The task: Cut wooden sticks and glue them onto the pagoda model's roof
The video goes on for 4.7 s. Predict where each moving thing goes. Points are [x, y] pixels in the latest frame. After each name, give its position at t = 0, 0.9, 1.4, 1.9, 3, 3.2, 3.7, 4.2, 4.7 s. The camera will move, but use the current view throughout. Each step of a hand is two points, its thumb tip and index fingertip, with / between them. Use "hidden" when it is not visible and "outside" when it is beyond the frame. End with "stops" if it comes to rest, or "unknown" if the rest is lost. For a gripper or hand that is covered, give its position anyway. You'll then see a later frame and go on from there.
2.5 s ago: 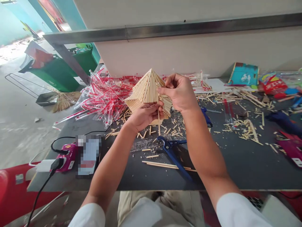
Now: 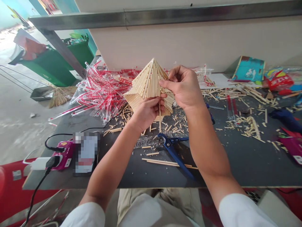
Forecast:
long wooden stick: [160, 106] [161, 107] [162, 107] [171, 118] [163, 126] stops
left hand: [160, 97]/[165, 97] [161, 97]/[164, 97] [161, 97]/[165, 97] [173, 105]/[180, 106] [160, 132]/[161, 131] [160, 131]/[163, 129] stops
right hand: [156, 82]/[168, 79] [158, 79]/[166, 79] [158, 81]/[167, 80] [174, 78]/[177, 79] [164, 130]/[167, 138] [165, 130]/[164, 135] [165, 130]/[163, 133] [164, 130]/[162, 132] [165, 130]/[162, 130]

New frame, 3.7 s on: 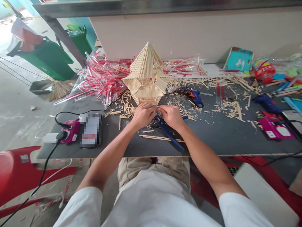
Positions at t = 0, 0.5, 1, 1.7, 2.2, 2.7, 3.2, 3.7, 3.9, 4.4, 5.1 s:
long wooden stick: [157, 107] [156, 107] [157, 106] [157, 106] [155, 106] [154, 105] [152, 103] [155, 104] [157, 106] [157, 107] [159, 110]
blue cutting pliers: [168, 131] [168, 131] [168, 131] [168, 131] [168, 131] [164, 125] [170, 117] [172, 111] [174, 111] [174, 112] [171, 113]
left hand: [155, 111]/[158, 110] [155, 111]/[157, 109] [155, 110]/[158, 109] [155, 109]/[158, 106] [152, 107]/[154, 106] [151, 106]/[153, 105] [152, 106]/[152, 105] [154, 108]/[155, 105] [156, 110]/[158, 107] [157, 111]/[158, 108] [159, 113]/[160, 111]
right hand: [159, 109]/[158, 113] [158, 109]/[157, 112] [159, 108]/[157, 110] [159, 108]/[157, 110] [164, 113]/[167, 107] [164, 136]/[166, 119] [173, 123]/[170, 112] [175, 117]/[172, 112] [175, 118]/[172, 115] [174, 120]/[174, 119] [170, 119]/[169, 116]

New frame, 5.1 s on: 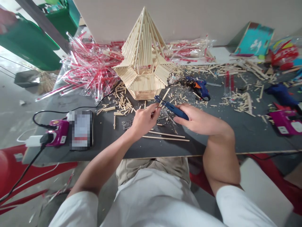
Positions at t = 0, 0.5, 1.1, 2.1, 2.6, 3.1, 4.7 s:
long wooden stick: [159, 105] [160, 107] [160, 107] [158, 106] [158, 122] [155, 133] [145, 133]
blue cutting pliers: [173, 109] [172, 110] [172, 110] [167, 107] [171, 112] [172, 117] [183, 118]
left hand: [159, 109]/[160, 107] [160, 110]/[160, 109] [160, 110]/[159, 110] [158, 109]/[159, 113] [164, 115]/[164, 119] [164, 119]/[162, 127] [161, 116]/[156, 120]
right hand: [173, 117]/[171, 112] [172, 118]/[170, 113] [172, 118]/[169, 112] [166, 111]/[175, 118] [170, 114]/[182, 125] [170, 118]/[184, 132] [185, 120]/[195, 130]

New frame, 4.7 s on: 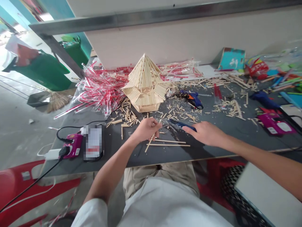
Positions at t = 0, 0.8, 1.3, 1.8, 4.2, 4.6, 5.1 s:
long wooden stick: [151, 141] [149, 135] [155, 123] [156, 122] [121, 74] [123, 77] [121, 75]
blue cutting pliers: [182, 126] [187, 132] stops
blue hot glue gun: [193, 99] [193, 99] [193, 99] [193, 99] [205, 60] [183, 59] [179, 63]
left hand: [163, 125]/[159, 129] [159, 120]/[157, 123] [159, 120]/[158, 124] [159, 119]/[157, 123] [135, 88]/[131, 74] [137, 89]/[134, 74] [134, 88]/[130, 74]
right hand: [184, 128]/[194, 136] [174, 87]/[173, 89] unknown

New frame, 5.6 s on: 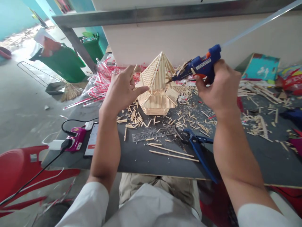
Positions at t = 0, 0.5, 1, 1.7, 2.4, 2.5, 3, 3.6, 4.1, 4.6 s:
blue hot glue gun: [202, 66] [201, 65] [201, 65] [202, 65] [200, 65] [200, 65] [202, 62] [203, 66] [196, 71] [195, 72]
right hand: [198, 75]/[203, 65] [197, 76]/[203, 62] [198, 75]/[202, 63] [195, 75]/[200, 68] [194, 74]/[198, 71] [194, 74]/[198, 71] [194, 72]/[199, 67] [193, 76]/[201, 65] [193, 82]/[194, 74] [191, 83]/[193, 75]

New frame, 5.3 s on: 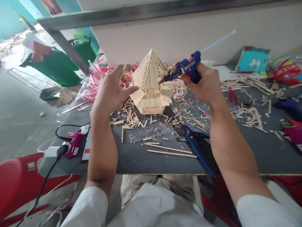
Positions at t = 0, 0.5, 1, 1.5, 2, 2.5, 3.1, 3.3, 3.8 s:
long wooden stick: [123, 73] [118, 71] [109, 68] [132, 78] [146, 81] [141, 79] [136, 75] [133, 73] [136, 74]
short wooden stick piece: [132, 78] [130, 75] [127, 77] [155, 91] [166, 87] [158, 92] [160, 81] [161, 77] [158, 78]
blue hot glue gun: [187, 68] [211, 57] [204, 101] [212, 109] stops
left hand: [138, 88]/[135, 69] [136, 86]/[131, 65] [136, 90]/[126, 68] [161, 104]/[158, 75] [166, 99]/[164, 77] [159, 92]/[158, 95] [147, 83]/[146, 82] [142, 82]/[141, 70] [142, 84]/[144, 77]
right hand: [183, 80]/[185, 73] [196, 73]/[204, 66] [197, 101]/[206, 101] [168, 105]/[162, 79] [162, 92]/[166, 72] [154, 102]/[158, 84] [162, 92]/[158, 73] [161, 87]/[158, 70] [156, 88]/[155, 70]

